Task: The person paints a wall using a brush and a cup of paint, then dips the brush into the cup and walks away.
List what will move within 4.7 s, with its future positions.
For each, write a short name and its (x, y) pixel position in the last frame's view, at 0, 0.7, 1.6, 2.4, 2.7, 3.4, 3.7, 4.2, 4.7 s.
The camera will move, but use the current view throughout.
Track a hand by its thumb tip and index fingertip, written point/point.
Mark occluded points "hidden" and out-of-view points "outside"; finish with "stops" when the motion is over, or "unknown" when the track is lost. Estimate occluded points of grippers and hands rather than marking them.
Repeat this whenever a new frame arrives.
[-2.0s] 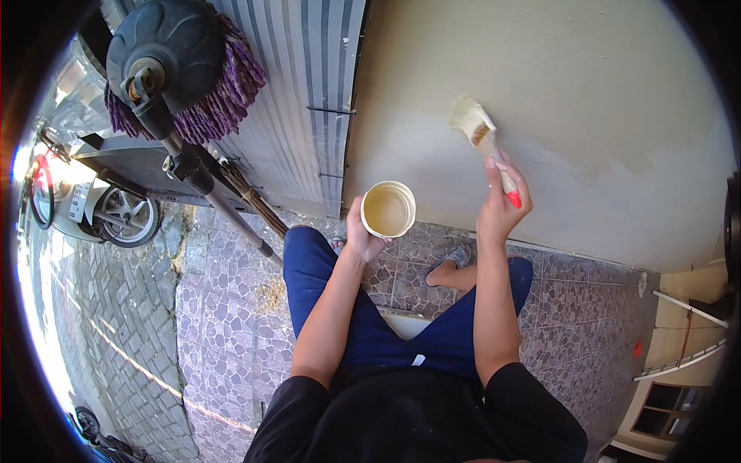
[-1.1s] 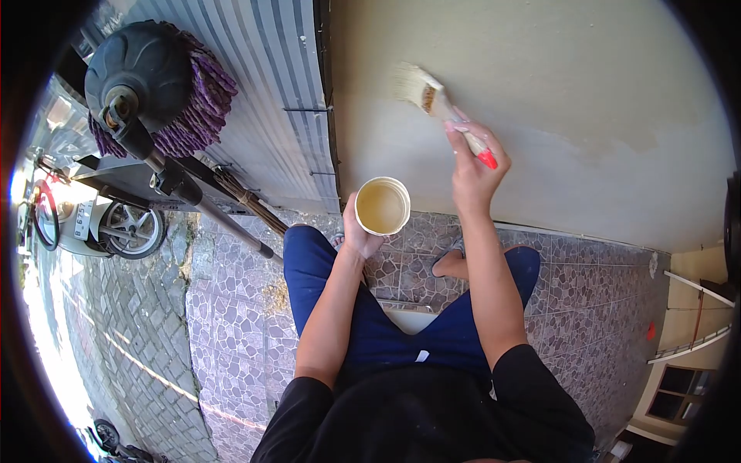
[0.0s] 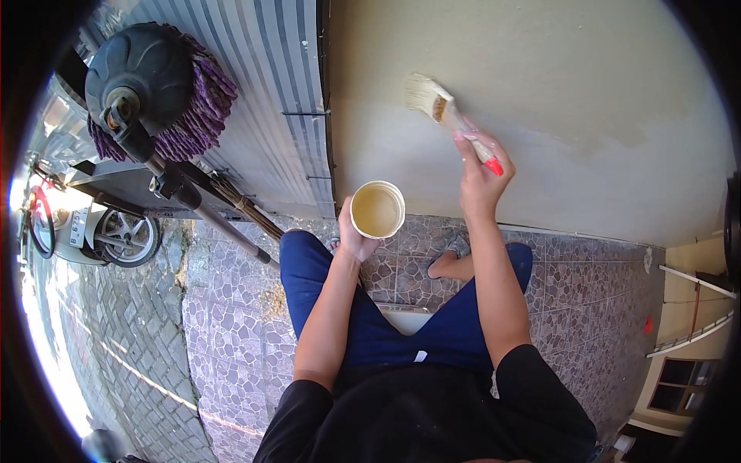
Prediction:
paintbrush with red-tipped handle: (449, 117) (416, 111) (508, 156) (468, 127) (501, 170) (448, 170) (419, 172) (416, 166) (382, 134)
white plastic paint cup: (377, 210) (387, 210) (381, 209) (373, 211) (377, 208) (373, 224) (354, 236) (342, 226) (341, 227)
left hand: (355, 196)/(380, 193) (365, 195)/(392, 195) (361, 197)/(388, 195) (353, 197)/(382, 194) (350, 197)/(376, 198) (344, 214)/(371, 206) (326, 228)/(355, 218) (320, 218)/(349, 212) (321, 218)/(350, 209)
right hand: (458, 138)/(461, 134) (433, 132)/(435, 130) (517, 176)/(521, 171) (475, 144)/(479, 142) (511, 180)/(514, 178) (477, 175)/(465, 174) (464, 173)/(442, 179) (446, 186)/(434, 177) (393, 153)/(398, 138)

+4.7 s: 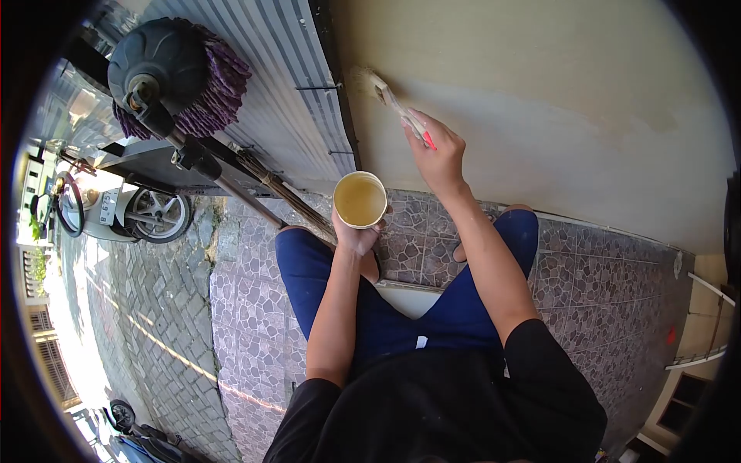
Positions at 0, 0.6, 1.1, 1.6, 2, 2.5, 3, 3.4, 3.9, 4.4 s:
paintbrush with red-tipped handle: (396, 106) (488, 163) (432, 163) (404, 109) (372, 97) (471, 135) (405, 115) (403, 100) (540, 167) (427, 108)
left hand: (341, 191)/(370, 183) (342, 190)/(370, 183) (336, 191)/(368, 183) (339, 192)/(368, 183) (341, 192)/(370, 184) (341, 195)/(369, 187) (347, 193)/(376, 187) (356, 190)/(385, 186) (352, 191)/(381, 187) (342, 192)/(372, 185)
right hand: (408, 126)/(413, 110) (517, 189)/(505, 180) (444, 180)/(432, 185) (413, 111)/(417, 131) (378, 98)/(385, 123) (475, 143)/(468, 164) (422, 131)/(424, 123) (417, 116)/(419, 106) (530, 177)/(536, 164) (415, 134)/(428, 112)

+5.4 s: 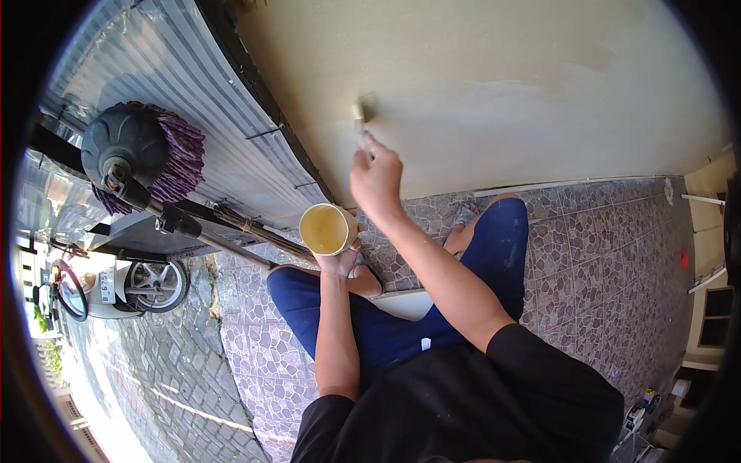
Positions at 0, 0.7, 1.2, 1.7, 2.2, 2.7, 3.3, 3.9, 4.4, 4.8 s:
paintbrush with red-tipped handle: (362, 127) (526, 115) (469, 112) (502, 105) (549, 118) (429, 123) (552, 108) (556, 121) (449, 107) (475, 106)
white plastic paint cup: (326, 229) (332, 230) (332, 228) (350, 225) (377, 221) (365, 221) (356, 225) (371, 221) (361, 224) (357, 225)
left hand: (313, 221)/(337, 207) (317, 222)/(340, 209) (320, 220)/(343, 208) (339, 216)/(364, 205) (367, 209)/(394, 202) (358, 211)/(384, 203) (348, 215)/(373, 206) (364, 211)/(389, 202) (351, 215)/(378, 204) (340, 215)/(368, 203)
right hand: (365, 148)/(371, 131) (517, 128)/(522, 119) (474, 128)/(476, 119) (493, 115)/(497, 107) (549, 128)/(551, 124) (443, 134)/(443, 121) (548, 121)/(551, 117) (552, 131)/(554, 127) (446, 125)/(452, 114) (481, 118)/(480, 112)

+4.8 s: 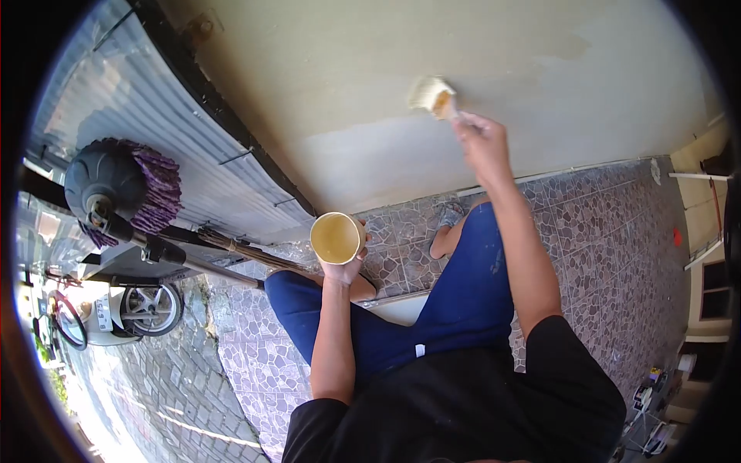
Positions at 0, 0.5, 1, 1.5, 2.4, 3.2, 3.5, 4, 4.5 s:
paintbrush with red-tipped handle: (446, 109) (339, 143) (277, 140) (344, 147) (283, 136) (481, 117) (435, 140) (494, 99) (494, 92)
white plastic paint cup: (337, 238) (315, 245) (320, 246) (320, 246) (325, 243) (325, 243) (349, 234) (412, 219) (425, 200)
left hand: (319, 230)/(346, 216) (301, 238)/(322, 225) (305, 237)/(326, 225) (304, 238)/(326, 227) (306, 236)/(330, 222) (310, 237)/(335, 225) (338, 225)/(365, 216) (399, 208)/(429, 207) (414, 191)/(446, 193)
right hand: (452, 121)/(451, 114) (355, 150)/(354, 147) (286, 144)/(291, 139) (354, 149)/(355, 144) (301, 137)/(307, 132) (475, 131)/(480, 123) (442, 154)/(441, 143) (498, 111)/(496, 103) (497, 103)/(492, 99)

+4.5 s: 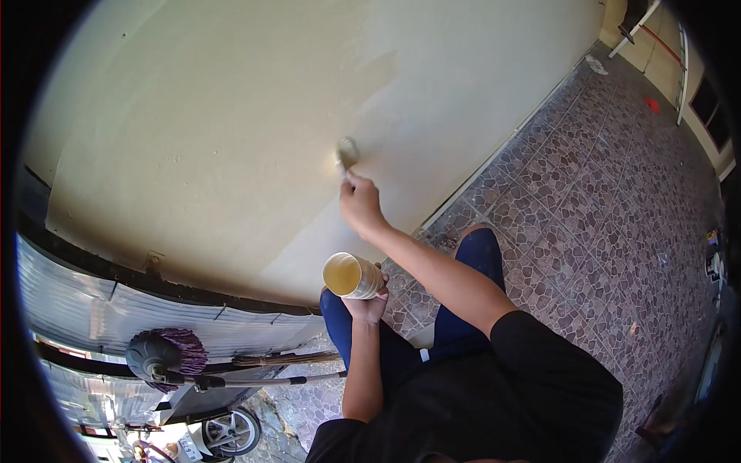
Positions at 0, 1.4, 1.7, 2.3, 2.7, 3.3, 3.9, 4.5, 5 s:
paintbrush with red-tipped handle: (344, 169) (437, 142) (397, 146) (386, 153) (418, 141) (418, 123) (398, 130) (445, 188) (423, 213)
white plastic paint cup: (351, 277) (361, 281) (358, 281) (361, 281) (367, 282) (368, 284) (369, 281) (402, 245) (399, 256)
left hand: (340, 275)/(364, 262) (345, 276)/(370, 267) (344, 276)/(368, 266) (347, 274)/(371, 265) (354, 275)/(375, 265) (355, 276)/(377, 267) (358, 274)/(380, 265) (388, 244)/(413, 237) (373, 259)/(396, 252)
right hand: (349, 179)/(349, 173) (439, 148)/(428, 152) (400, 153)/(387, 162) (392, 154)/(384, 176) (415, 147)/(409, 167) (422, 124)/(413, 145) (398, 133)/(392, 157) (459, 186)/(461, 222) (445, 214)/(430, 240)

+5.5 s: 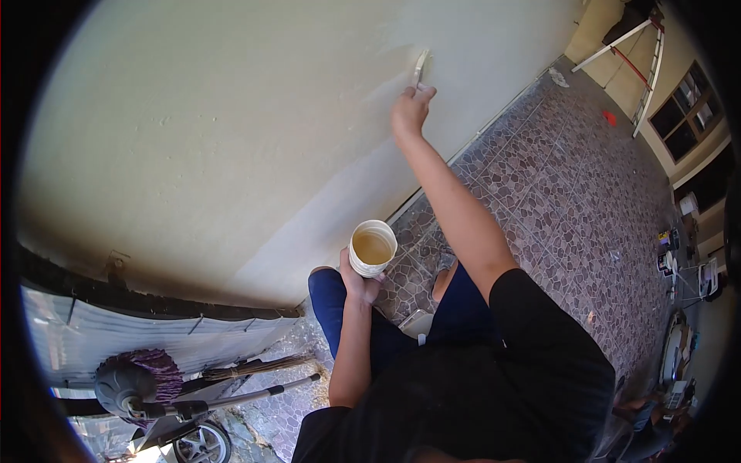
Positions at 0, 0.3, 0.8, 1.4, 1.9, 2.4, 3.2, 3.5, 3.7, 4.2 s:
paintbrush with red-tipped handle: (418, 75) (392, 101) (432, 91) (398, 132) (401, 107) (419, 95) (382, 126) (393, 97) (379, 132) (364, 148)
white plastic paint cup: (372, 247) (373, 243) (374, 257) (381, 252) (380, 258) (381, 264) (383, 259) (384, 262) stops
left hand: (347, 245)/(369, 239) (351, 240)/(374, 232) (358, 253)/(379, 245) (367, 248)/(389, 241) (365, 253)/(387, 246) (364, 258)/(388, 251) (369, 255)/(392, 249) (365, 256)/(390, 249) (367, 260)/(389, 255) (365, 260)/(387, 255)
right hand: (419, 89)/(426, 89) (390, 118)/(398, 117) (436, 100)/(423, 106) (410, 142)/(405, 156) (406, 116)/(397, 133) (425, 104)/(416, 118) (399, 128)/(395, 148) (395, 106)/(385, 124) (390, 137)/(388, 160) (384, 149)/(385, 171)

